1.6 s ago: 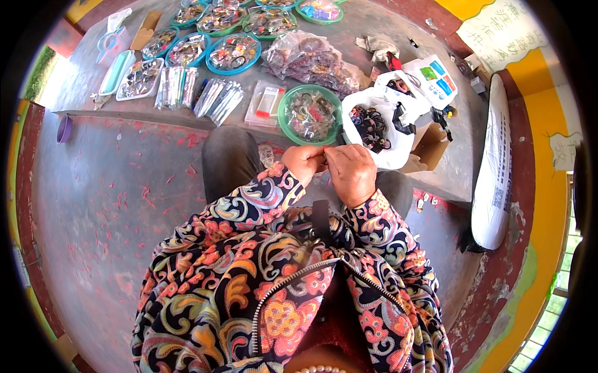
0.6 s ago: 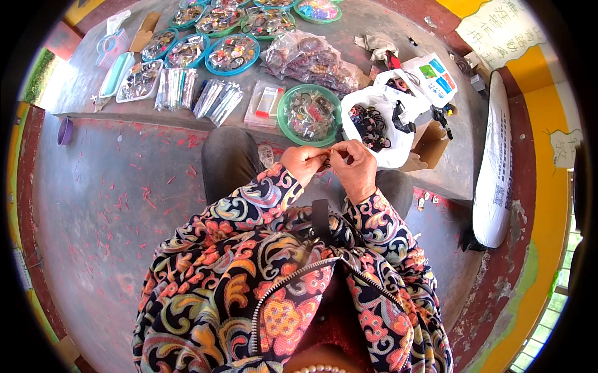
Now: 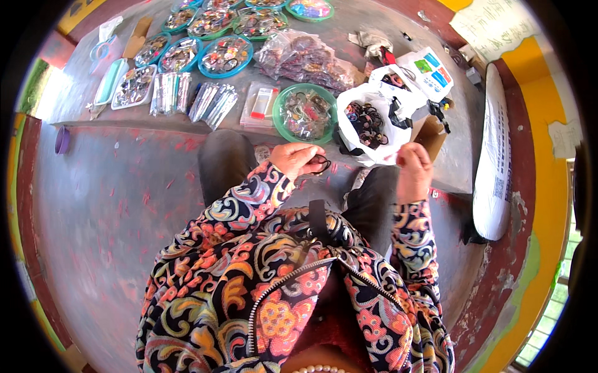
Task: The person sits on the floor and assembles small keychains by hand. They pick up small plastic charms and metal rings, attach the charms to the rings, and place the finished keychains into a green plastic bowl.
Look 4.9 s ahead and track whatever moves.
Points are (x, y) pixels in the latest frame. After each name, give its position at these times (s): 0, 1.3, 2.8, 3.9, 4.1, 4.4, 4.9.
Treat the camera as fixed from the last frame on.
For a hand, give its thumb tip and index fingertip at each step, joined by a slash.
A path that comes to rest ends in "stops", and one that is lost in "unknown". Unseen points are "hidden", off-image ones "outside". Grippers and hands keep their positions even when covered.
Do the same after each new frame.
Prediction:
black hair ties in a clear packet: (320, 165) (336, 168) (328, 169) (332, 174) (325, 166) (284, 134) hidden
left hand: (311, 148)/(320, 151) (330, 148)/(337, 150) (322, 151)/(327, 152) (324, 166)/(326, 165) (315, 153)/(316, 152) (276, 122)/(277, 123) (269, 111)/(265, 109)
right hand: (405, 150)/(403, 149) (349, 159)/(346, 157) (354, 159)/(349, 146) (343, 169)/(345, 163) (350, 159)/(349, 156) (367, 160)/(362, 160) (358, 162)/(358, 164)

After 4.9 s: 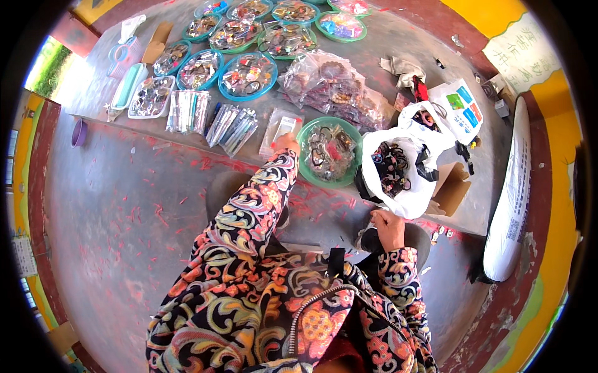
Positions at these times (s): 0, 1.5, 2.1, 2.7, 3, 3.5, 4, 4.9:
stack of small clear bags with red strip: (284, 130) (352, 207) (348, 213) (347, 219) (349, 220) (273, 143) (273, 137) (285, 143)
single small clear plastic bag: hidden hidden hidden hidden (370, 203) (392, 190) (374, 196) (346, 194)
left hand: (295, 141)/(291, 136) (344, 221)/(345, 211) (344, 224)/(344, 215) (346, 233)/(346, 224) (345, 233)/(343, 225) (287, 154)/(286, 149) (270, 139)/(268, 140) (334, 194)/(338, 193)
right hand: (377, 214)/(376, 215) (370, 209)/(361, 216) (362, 215)/(364, 216) (366, 212)/(365, 210) (377, 207)/(376, 205) (392, 204)/(388, 204) (376, 206)/(374, 206) (353, 218)/(350, 214)

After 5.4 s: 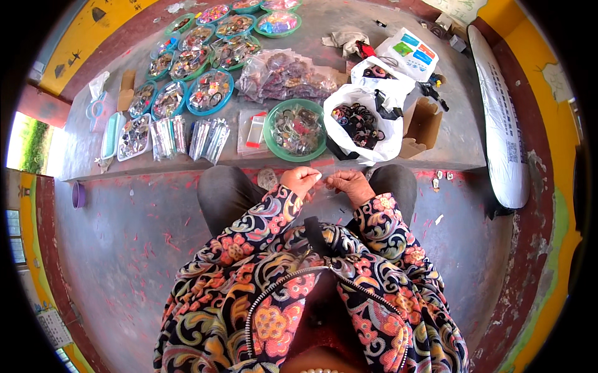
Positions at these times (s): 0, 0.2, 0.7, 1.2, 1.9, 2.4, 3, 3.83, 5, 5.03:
left hand: (317, 176)/(319, 177) (316, 174)/(319, 173) (311, 170)/(314, 171) (317, 175)/(318, 177) (316, 176)/(318, 178) (321, 182)/(323, 177) (315, 172)/(320, 173) (323, 181)/(324, 181) (323, 187)/(325, 188) (323, 187)/(325, 188)

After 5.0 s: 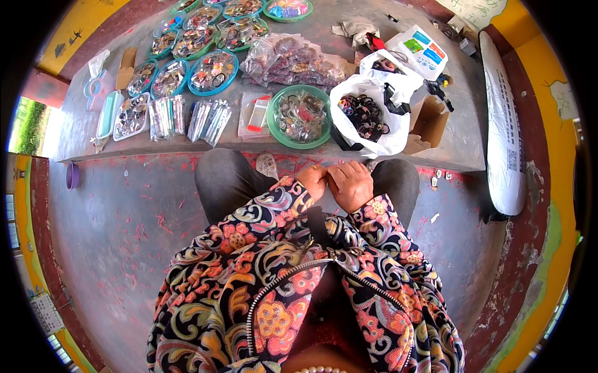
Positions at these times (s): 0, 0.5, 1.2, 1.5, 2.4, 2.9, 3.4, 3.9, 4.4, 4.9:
single small clear plastic bag: hidden (331, 176) (320, 166) (325, 163) (322, 175) (316, 172) (315, 170) (303, 161) (311, 160) (309, 161)
left hand: (326, 178)/(328, 179) (324, 172)/(331, 170) (319, 158)/(323, 162) (317, 160)/(320, 160) (323, 167)/(327, 163) (315, 173)/(318, 166) (313, 162)/(316, 156) (299, 155)/(303, 150) (303, 161)/(306, 156) (305, 157)/(308, 154)
right hand: (334, 176)/(333, 172) (351, 163)/(350, 162) (458, 205)/(457, 205) (435, 168)/(433, 164) (333, 185)/(331, 181) (324, 189)/(322, 181) (325, 180)/(321, 174) (355, 124)/(350, 122) (348, 121)/(349, 117) (372, 119)/(370, 120)

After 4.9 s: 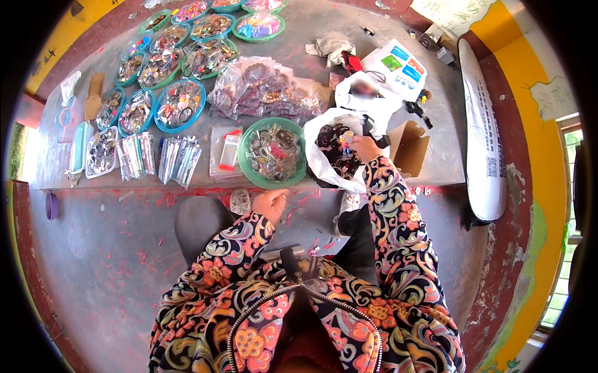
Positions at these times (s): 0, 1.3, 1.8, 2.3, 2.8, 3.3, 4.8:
single small clear plastic bag: (288, 200) (290, 214) (295, 231) (291, 236) hidden hidden hidden
colorful hair ties with charms: (348, 143) (348, 152) (316, 227) (315, 231) (288, 216) (290, 225) (287, 218)
left hand: (284, 197)/(287, 192) (284, 212)/(289, 208) (283, 236)/(298, 231) (286, 235)/(296, 226) (276, 226)/(285, 216) (277, 234)/(288, 226) (284, 226)/(287, 228)
right hand: (350, 145)/(348, 146) (354, 153)/(353, 134) (313, 216)/(302, 192) (311, 218)/(297, 206) (303, 226)/(301, 199) (302, 232)/(296, 222) (290, 228)/(286, 217)

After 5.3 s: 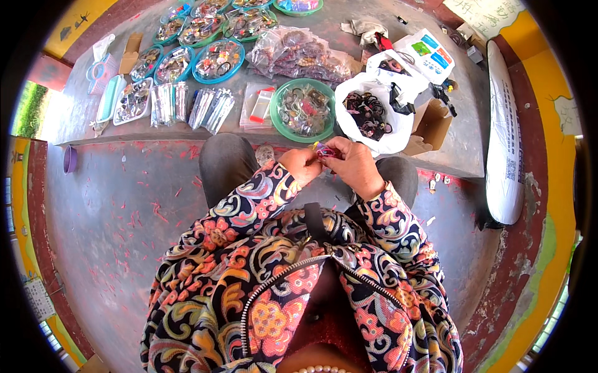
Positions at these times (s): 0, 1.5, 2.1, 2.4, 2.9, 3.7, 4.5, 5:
colorful hair ties with charms: (324, 151) (318, 151) (318, 154) (318, 158) (316, 154) (319, 158) (341, 139) (337, 139)
left hand: (319, 164)/(320, 163) (323, 166)/(328, 160) (322, 168)/(329, 160) (323, 170)/(328, 162) (323, 166)/(327, 156) (324, 172)/(330, 158) (317, 163)/(318, 167) (301, 161)/(305, 169)
right hand: (326, 160)/(325, 149) (328, 158)/(329, 151) (328, 158)/(327, 151) (328, 159)/(327, 159) (331, 157)/(326, 154) (328, 167)/(326, 157) (352, 139)/(345, 140) (349, 141)/(341, 140)

